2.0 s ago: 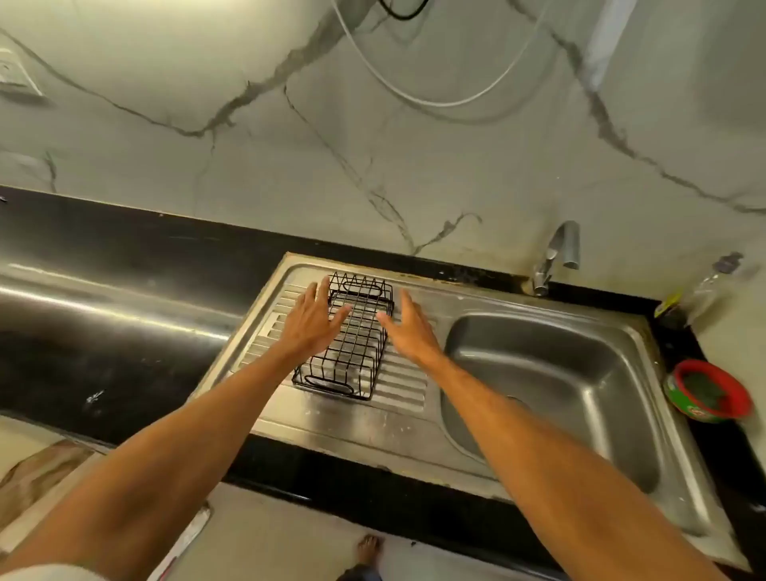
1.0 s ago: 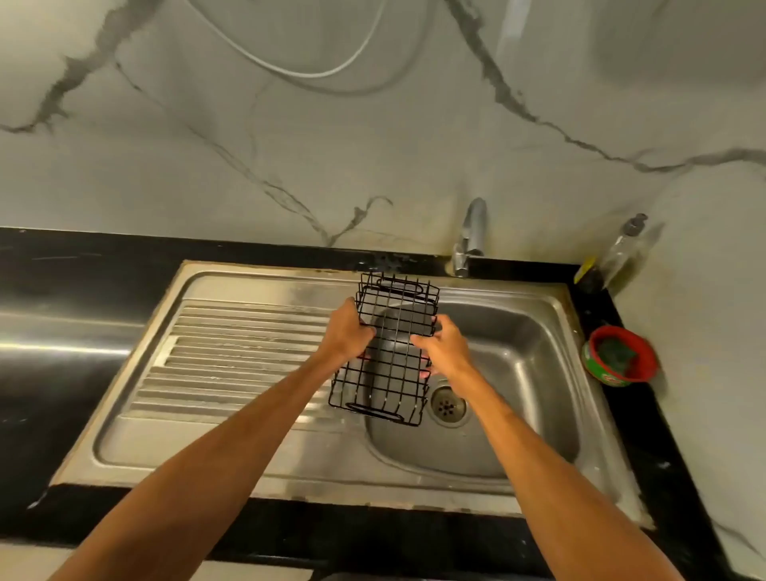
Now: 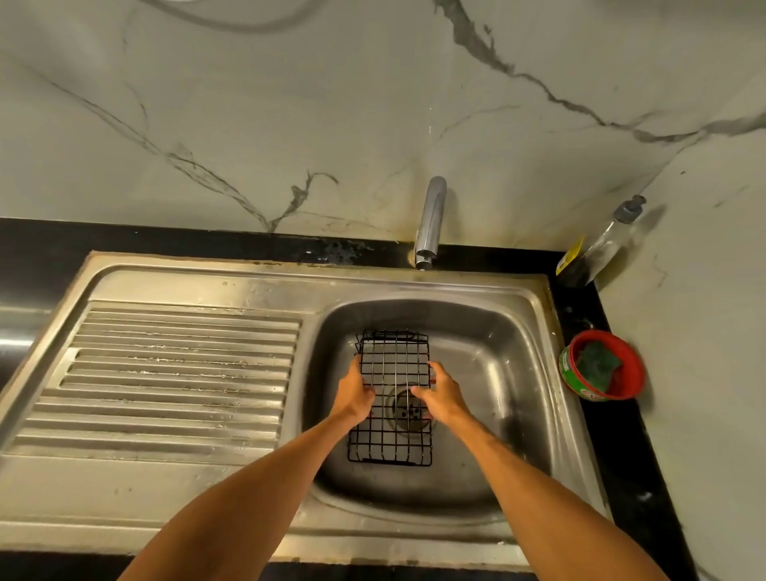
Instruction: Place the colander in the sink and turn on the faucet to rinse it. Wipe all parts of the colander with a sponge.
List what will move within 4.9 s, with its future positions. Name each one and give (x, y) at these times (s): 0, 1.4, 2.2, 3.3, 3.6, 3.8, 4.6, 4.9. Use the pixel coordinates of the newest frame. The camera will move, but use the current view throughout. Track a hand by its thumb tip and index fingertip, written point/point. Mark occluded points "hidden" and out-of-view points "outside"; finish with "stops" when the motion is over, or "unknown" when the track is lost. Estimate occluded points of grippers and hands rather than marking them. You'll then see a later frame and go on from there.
black wire basket colander: (393, 398) (388, 407) (393, 405) (408, 396) (451, 400) (484, 393) (496, 381) (433, 407)
green sponge: (597, 364) (597, 364) (597, 364) (597, 364) (592, 360) (589, 356) (572, 340) (523, 340)
left hand: (369, 392)/(364, 358) (355, 316)/(346, 289) (379, 398)/(356, 364) (403, 385)/(378, 353) (439, 384)/(418, 349) (467, 376)/(444, 337) (474, 363)/(451, 327) (398, 384)/(396, 346)
right hand: (411, 389)/(427, 361) (421, 296)/(402, 256) (419, 400)/(433, 377) (495, 369)/(487, 349) (590, 361)/(581, 349) (588, 361)/(591, 349) (558, 336)/(561, 315) (513, 340)/(527, 310)

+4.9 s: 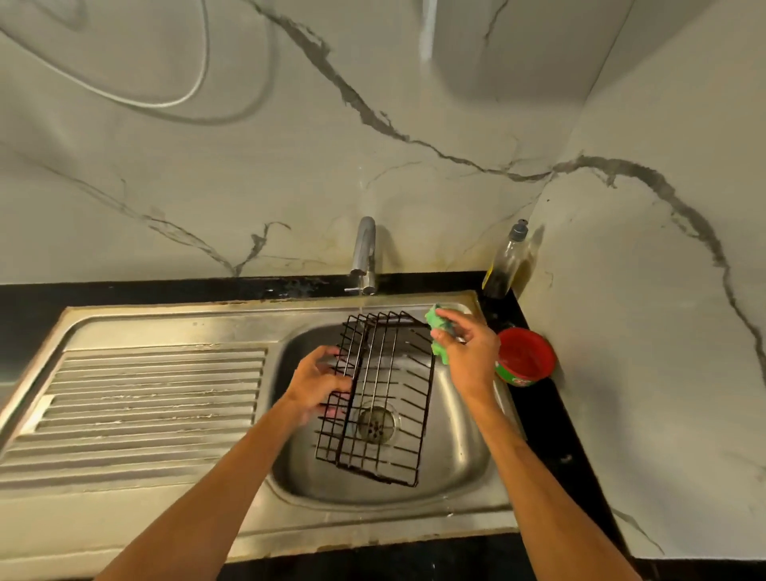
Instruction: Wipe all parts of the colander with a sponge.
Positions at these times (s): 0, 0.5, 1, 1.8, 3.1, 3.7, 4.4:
black wire basket colander: (376, 397) (314, 406) (297, 370) (311, 350) (315, 366) (316, 388) (311, 382)
green sponge: (439, 332) (383, 327) (353, 312) (323, 366) (299, 363) (337, 306) (355, 323)
left hand: (349, 387)/(346, 355) (284, 391)/(292, 361) (276, 357)/(286, 336) (282, 346)/(293, 329) (292, 364)/(302, 345) (299, 373)/(306, 349) (294, 375)/(300, 349)
right hand: (433, 334)/(440, 309) (378, 320)/(381, 301) (361, 319)/(348, 301) (341, 381)/(322, 371) (319, 371)/(298, 365) (351, 304)/(336, 295) (363, 336)/(350, 323)

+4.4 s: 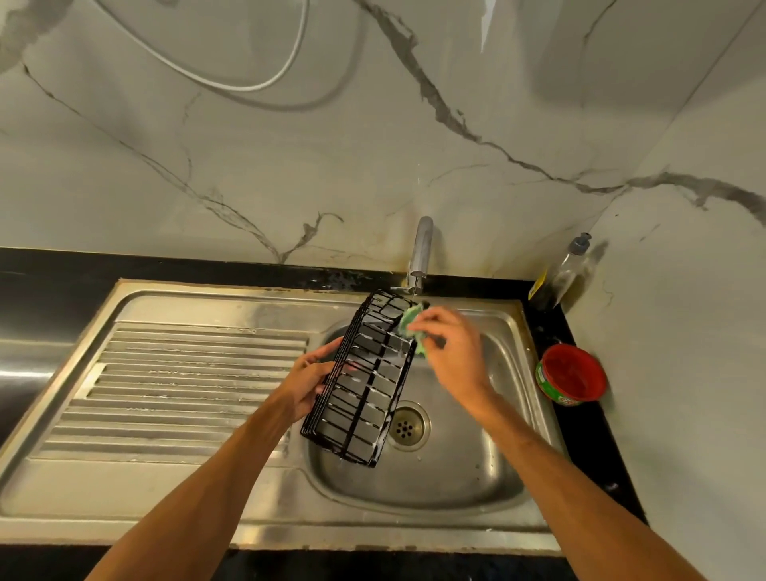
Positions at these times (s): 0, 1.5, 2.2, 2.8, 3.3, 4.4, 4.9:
black wire basket colander: (360, 379) (386, 387) (409, 371) (401, 372) (423, 365) (390, 358) (387, 366)
green sponge: (413, 325) (443, 387) (479, 326) (447, 349) (371, 339) (431, 345) (433, 339)
left hand: (340, 369)/(347, 344) (361, 333)/(362, 332) (392, 361)/(385, 334) (397, 372)/(386, 339) (404, 382)/(388, 344) (383, 361)/(370, 331) (387, 365)/(369, 338)
right hand: (419, 339)/(408, 325) (428, 357)/(423, 375) (473, 306)/(467, 306) (450, 346)/(448, 327) (384, 350)/(370, 337) (438, 351)/(430, 337) (448, 336)/(433, 323)

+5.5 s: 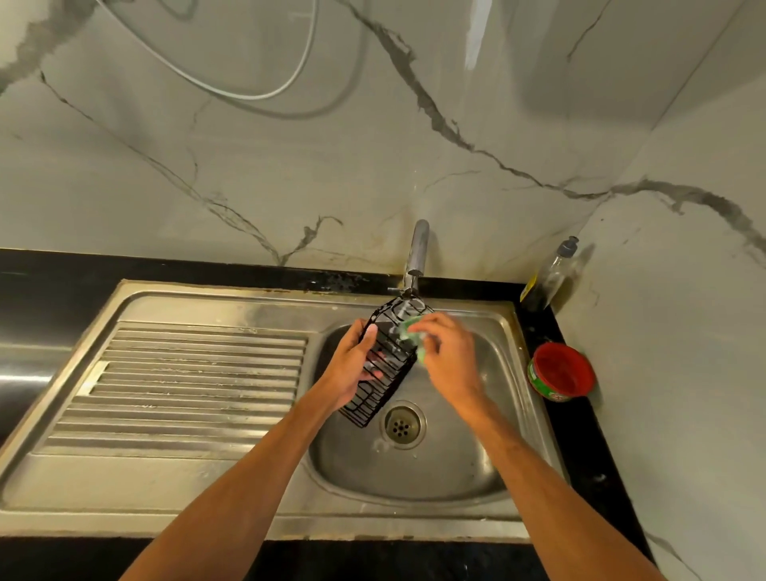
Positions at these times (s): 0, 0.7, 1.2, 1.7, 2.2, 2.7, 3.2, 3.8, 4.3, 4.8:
black wire basket colander: (385, 358) (382, 370) (381, 373) (395, 398) (406, 371) (399, 358) (401, 347) (404, 350) (406, 343) (396, 344)
green sponge: (412, 334) (412, 401) (424, 388) (436, 378) (441, 384) (479, 371) (402, 340) (392, 329) (377, 315) (456, 304)
left hand: (376, 327)/(383, 334) (384, 318)/(389, 321) (385, 295)/(390, 307) (332, 345)/(332, 335) (388, 384)/(359, 388) (372, 372)/(339, 355) (381, 351)/(345, 334) (384, 354)/(352, 332) (370, 349)/(343, 328) (356, 355)/(337, 331)
right hand: (429, 336)/(412, 327) (402, 374)/(404, 361) (395, 381)/(408, 387) (410, 372)/(415, 377) (428, 361)/(435, 369) (456, 360)/(469, 363) (393, 352)/(408, 318) (401, 335)/(392, 309) (389, 321)/(378, 306) (460, 306)/(460, 294)

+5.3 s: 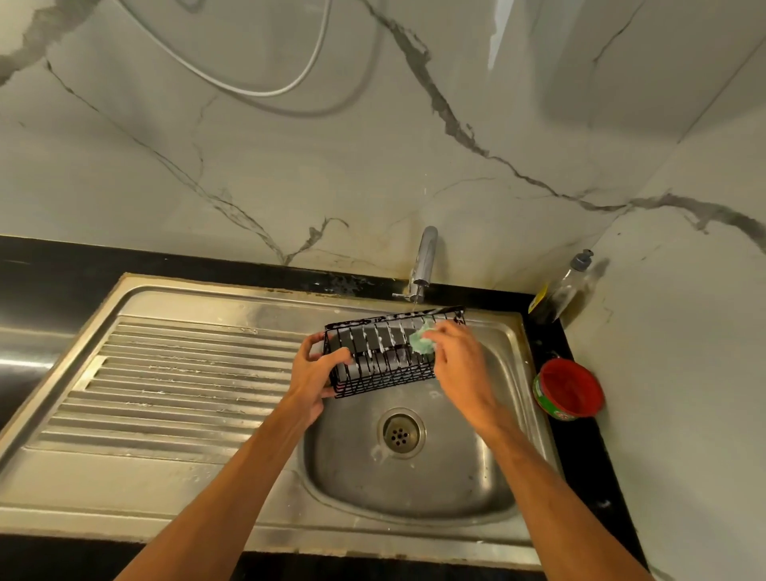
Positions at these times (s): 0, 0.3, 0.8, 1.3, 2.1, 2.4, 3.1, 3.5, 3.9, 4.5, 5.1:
black wire basket colander: (394, 352) (396, 350) (399, 358) (392, 353) (409, 345) (408, 350) (395, 368) (391, 360) (388, 376) (399, 388) (396, 374)
green sponge: (423, 339) (425, 349) (461, 319) (435, 315) (392, 354) (444, 361) (410, 381) (447, 367) (442, 383) (432, 360) (390, 352)
left hand: (353, 361)/(334, 336) (355, 360)/(337, 341) (358, 367)/(338, 342) (364, 360)/(340, 333) (383, 346)/(353, 329) (380, 344)/(352, 335) (385, 335)/(348, 326) (318, 334)/(297, 313) (386, 402)/(344, 341) (395, 415)/(368, 352) (395, 397)/(375, 336)
right hand: (440, 346)/(427, 330) (432, 358)/(418, 342) (477, 322)/(472, 306) (447, 319)/(439, 305) (409, 357)/(393, 342) (450, 364)/(447, 347) (413, 374)/(407, 378) (451, 369)/(445, 354) (445, 384)/(440, 371) (436, 351)/(434, 344) (398, 352)/(393, 342)

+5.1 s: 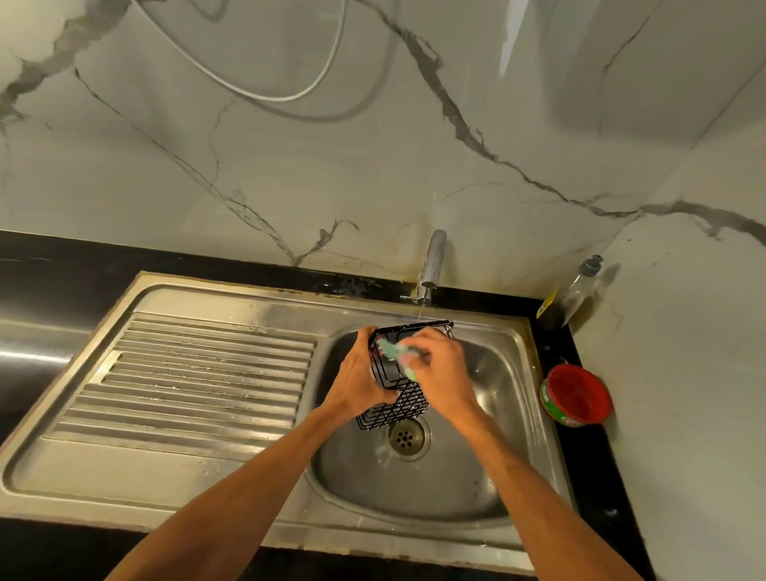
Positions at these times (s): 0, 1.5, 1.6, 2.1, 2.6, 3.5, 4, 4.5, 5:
black wire basket colander: (402, 375) (412, 366) (405, 363) (403, 361) (403, 389) (404, 379) (396, 347) (368, 343) (372, 343)
green sponge: (396, 352) (454, 335) (439, 333) (415, 346) (448, 365) (390, 335) (371, 347) (423, 347) (399, 359)
left hand: (401, 397)/(382, 337) (397, 396)/(378, 335) (396, 394)/(375, 337) (402, 384)/(372, 331) (384, 356)/(347, 345) (378, 356)/(344, 357) (363, 341)/(345, 353) (338, 344)/(324, 358) (342, 349)/(331, 361)
right hand: (404, 353)/(400, 342) (466, 336)/(457, 318) (448, 342)/(437, 325) (427, 359)/(411, 343) (457, 361)/(447, 347) (402, 331)/(386, 323) (381, 354)/(367, 344) (431, 350)/(422, 335) (416, 368)/(397, 351)

